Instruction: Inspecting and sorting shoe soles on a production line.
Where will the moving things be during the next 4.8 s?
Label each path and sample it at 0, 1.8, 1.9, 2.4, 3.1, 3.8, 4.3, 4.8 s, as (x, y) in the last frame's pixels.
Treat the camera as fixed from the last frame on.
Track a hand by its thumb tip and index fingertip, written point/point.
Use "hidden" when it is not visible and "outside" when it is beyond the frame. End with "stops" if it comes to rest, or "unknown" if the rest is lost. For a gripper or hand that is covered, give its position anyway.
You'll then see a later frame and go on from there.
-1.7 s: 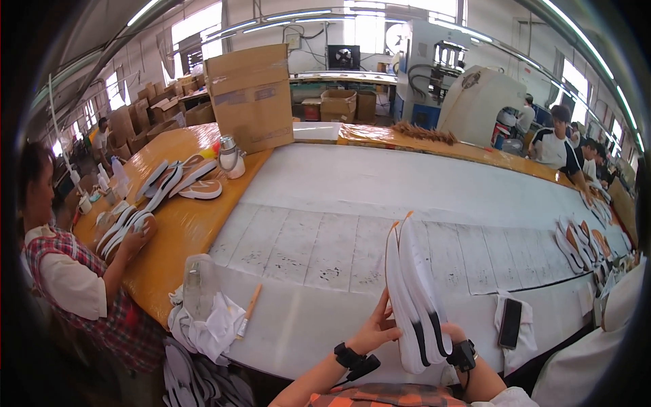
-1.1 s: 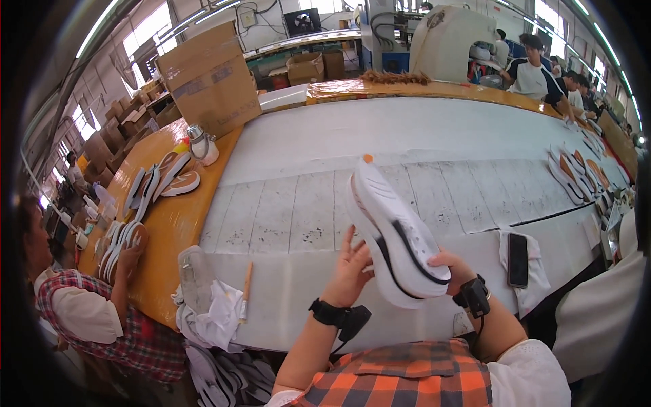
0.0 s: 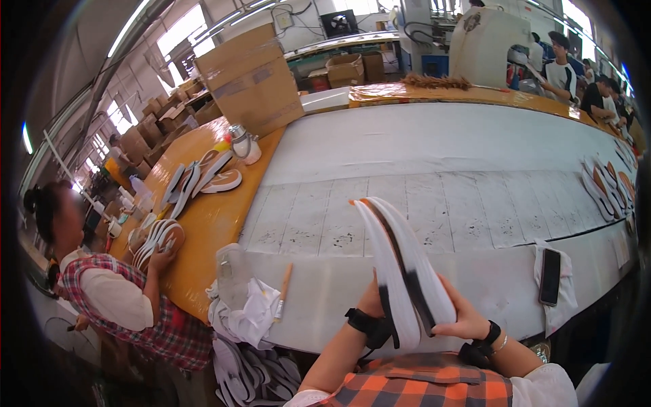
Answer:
pair of white and orange shoe soles: (404, 273) (323, 276) (256, 368) hidden hidden hidden hidden hidden
pair of white and orange shoe soles: hidden hidden (495, 191) (495, 191) (495, 191) (485, 179) (483, 186) (490, 182)
left hand: (389, 271)/(404, 263) (377, 272)/(387, 256) (363, 279)/(370, 266) (382, 269)/(384, 260) (402, 268)/(410, 260) (407, 274)/(416, 266) stops
right hand: (435, 332)/(438, 278) (415, 308)/(408, 265) (368, 369)/(331, 300) (434, 295)/(428, 289) (440, 297)/(435, 293) (501, 191)/(511, 192) (486, 198)/(492, 199) (489, 209)/(488, 203)

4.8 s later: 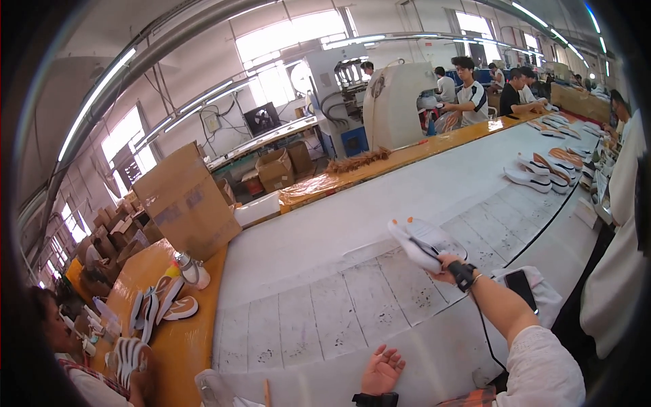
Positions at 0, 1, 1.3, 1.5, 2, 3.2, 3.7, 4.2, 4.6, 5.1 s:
pair of white and orange shoe soles: (425, 245) (377, 323) (390, 322) (362, 350) (351, 371) (372, 367) (366, 368) (378, 341) (381, 332) (408, 337)
left hand: (378, 358)/(382, 348) (383, 362)/(356, 334) (390, 371)/(358, 337) (345, 358)/(356, 342) (336, 362)/(360, 348) (348, 365)/(368, 344) (351, 367)/(364, 347) (355, 343)/(368, 333) (358, 338)/(369, 328) (390, 360)/(377, 340)
right hand: (435, 267)/(431, 262) (432, 342)/(410, 344) (439, 345)/(418, 344) (429, 359)/(406, 336) (419, 367)/(400, 355) (425, 384)/(402, 353) (433, 383)/(410, 351) (408, 363)/(390, 340) (415, 349)/(398, 340) (449, 343)/(435, 334)

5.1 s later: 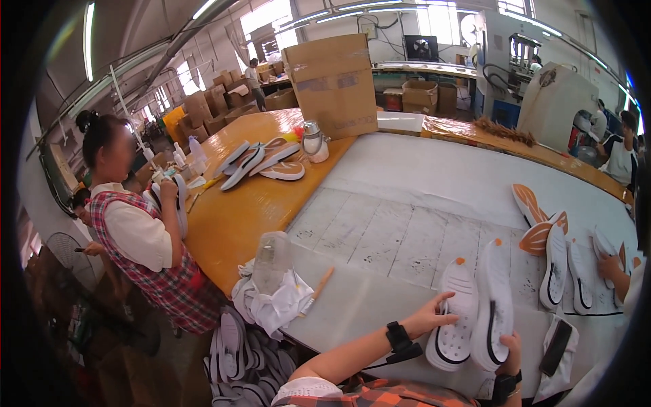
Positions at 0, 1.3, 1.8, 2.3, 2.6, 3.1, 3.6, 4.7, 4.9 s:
pair of white and orange shoe soles: (473, 310) (302, 178) stops
single white and orange shoe sole: (553, 267) (553, 267) (537, 265) (481, 286) (452, 294) (458, 283) (456, 295) (464, 306) (461, 303)
pair of white and orange shoe soles: (536, 219) (536, 219) (536, 219) (536, 219) (536, 219) (527, 214) (513, 220) (483, 269) (474, 267)
left hand: (455, 318)/(454, 294) (440, 305)/(450, 302) (447, 307)/(456, 305) (433, 294)/(455, 295) (433, 302)/(448, 299) (438, 307)/(453, 310) (438, 305)/(451, 307) (427, 294)/(455, 296) (424, 297)/(452, 295)
right hand: (502, 340)/(497, 324) (535, 310)/(534, 302) (531, 296)/(541, 290) (520, 306)/(515, 307) (523, 247)/(522, 246) (516, 225)/(524, 217) (509, 250)/(516, 234) (520, 265)/(528, 249) (482, 294)/(499, 264)

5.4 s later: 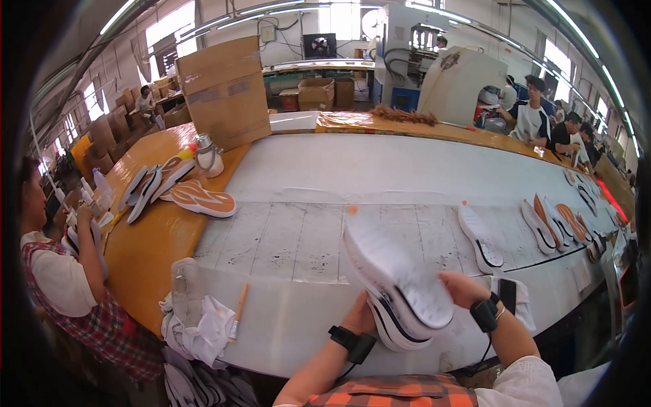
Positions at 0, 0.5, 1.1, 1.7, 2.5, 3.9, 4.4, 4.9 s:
single white and orange shoe sole: (397, 270) (379, 286) (379, 286) (288, 295) (322, 266) (291, 308) (393, 267) (365, 264)
pair of white and orange shoe soles: (399, 310) (423, 284) (397, 314) (351, 300) (380, 277) (379, 304) (386, 327) (376, 351)
left hand: (361, 292)/(383, 284) (377, 313)/(377, 275) (364, 306)/(365, 280) (314, 299)/(344, 292) (315, 269)/(344, 256) (307, 307)/(337, 296) (378, 293)/(368, 278) (341, 300)/(337, 292)
right hand: (439, 280)/(425, 275) (431, 311)/(417, 303) (421, 321)/(415, 296) (409, 343)/(397, 309) (414, 317)/(410, 270) (421, 325)/(398, 317) (426, 317)/(426, 274) (385, 293)/(371, 259)

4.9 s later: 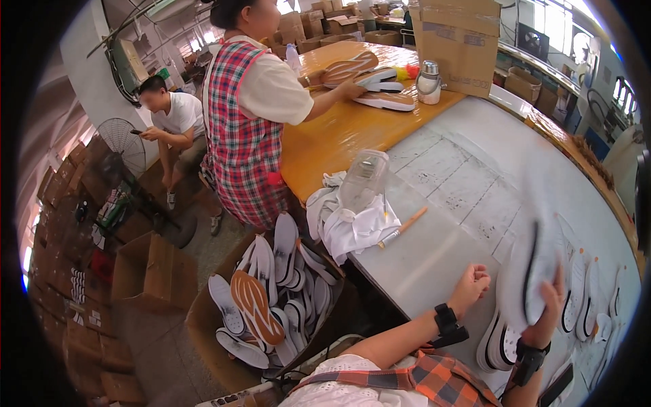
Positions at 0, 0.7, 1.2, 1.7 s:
single white and orange shoe sole: (530, 259) (255, 302) hidden hidden
pair of white and orange shoe soles: (498, 336) (522, 279) (411, 102) (386, 101)
left hand: (488, 277)/(487, 268) (521, 281)/(523, 288) (425, 152)/(438, 151) (497, 284)/(504, 289)
right hand: (548, 289)/(550, 256) (532, 321)/(533, 299) (526, 318)/(522, 308) (544, 320)/(547, 312)

